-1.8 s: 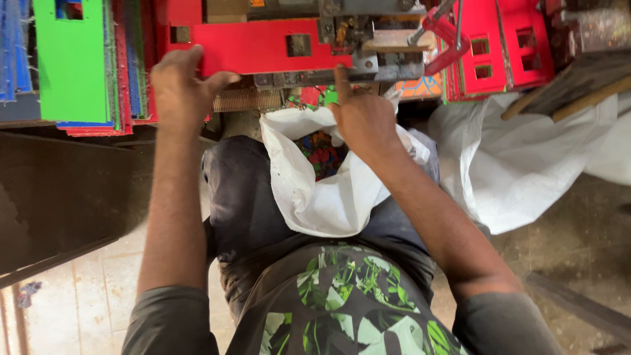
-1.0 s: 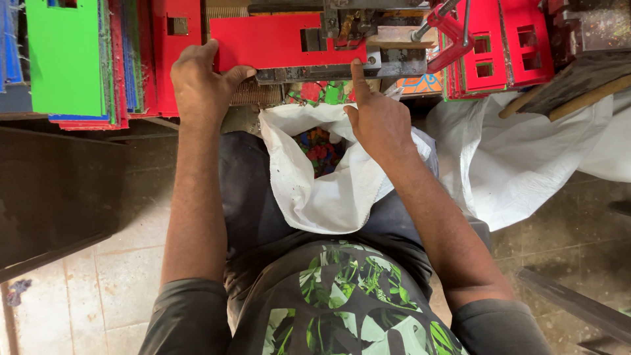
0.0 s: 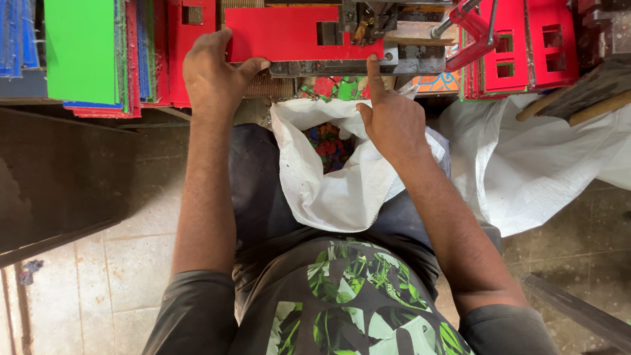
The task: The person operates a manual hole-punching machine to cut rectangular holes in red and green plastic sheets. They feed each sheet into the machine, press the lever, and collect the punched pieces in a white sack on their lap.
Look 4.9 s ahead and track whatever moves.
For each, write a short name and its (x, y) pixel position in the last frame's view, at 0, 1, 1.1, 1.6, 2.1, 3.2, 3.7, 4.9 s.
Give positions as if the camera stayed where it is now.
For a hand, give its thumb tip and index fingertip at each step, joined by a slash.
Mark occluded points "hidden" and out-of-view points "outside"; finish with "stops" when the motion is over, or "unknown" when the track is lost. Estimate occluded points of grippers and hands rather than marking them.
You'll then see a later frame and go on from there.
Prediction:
red plastic sheet with rectangular holes: (302, 34) (308, 33) (312, 32) (324, 136) (527, 136) (559, 30) stops
red plastic sheet with rectangular holes: (190, 32) (190, 32) (190, 32) (190, 32) (190, 32) (250, 78) (285, 39) (305, 37)
left hand: (266, 65)/(224, 32) (272, 77)/(260, 10) (273, 77)/(261, 9) (277, 163)/(279, 103) (238, 80)/(210, 61) (211, 131)/(182, 80) (234, 75)/(225, 22) (266, 69)/(229, 21)
right hand: (357, 110)/(379, 53) (359, 107)/(376, 54) (360, 107)/(377, 55) (364, 174)/(367, 123) (490, 201)/(522, 167) (523, 58)/(537, 50) (341, 107)/(346, 66) (363, 105)/(377, 57)

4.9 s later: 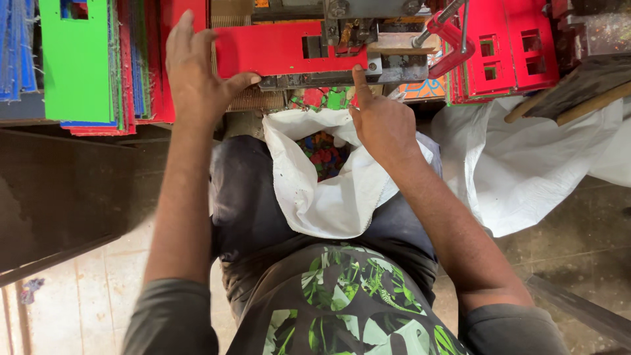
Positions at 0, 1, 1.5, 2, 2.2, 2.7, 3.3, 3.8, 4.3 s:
red plastic sheet with rectangular holes: (290, 48) (289, 48) (285, 51) (289, 50) (286, 50) (272, 80) (484, 109) (523, 33) (531, 33)
red plastic sheet with rectangular holes: (173, 35) (173, 35) (173, 35) (173, 35) (173, 35) (173, 35) (173, 35) (207, 49) (258, 86)
left hand: (253, 80)/(214, 36) (252, 80)/(219, 53) (227, 65)/(219, 54) (223, 58)/(234, 62) (222, 57)/(233, 62) (213, 91)/(217, 104) (198, 99)/(148, 85) (200, 103)/(150, 88) (195, 154)/(152, 119)
right hand: (350, 112)/(360, 65) (347, 112)/(361, 65) (345, 113)/(358, 68) (343, 101)/(359, 70) (344, 95)/(357, 70) (331, 133)/(338, 100) (458, 184)/(493, 146) (454, 74)/(490, 71) (507, 55)/(535, 45)

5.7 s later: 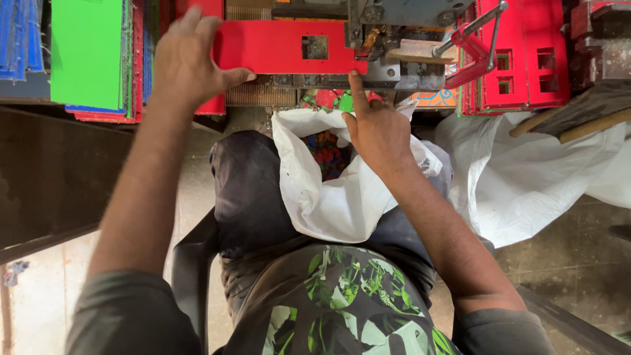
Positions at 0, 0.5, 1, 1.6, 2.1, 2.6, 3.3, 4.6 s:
red plastic sheet with rectangular holes: (288, 46) (306, 48) (303, 46) (304, 47) (303, 47) (302, 48) (315, 157) (538, 50)
red plastic sheet with one hole: (197, 10) (197, 10) (197, 10) (197, 10) (197, 10) (197, 10) (197, 10) (246, 86)
left hand: (247, 76)/(214, 23) (271, 74)/(228, 61) (271, 74)/(227, 51) (270, 76)/(225, 45) (269, 74)/(224, 46) (252, 59)/(234, 47) (252, 146)/(254, 134) (202, 151)/(175, 95)
right hand: (343, 117)/(354, 70) (354, 118)/(375, 67) (350, 115)/(375, 67) (351, 118)/(377, 68) (351, 117)/(375, 67) (351, 114)/(373, 68) (360, 201)/(369, 139) (433, 131)/(441, 121)

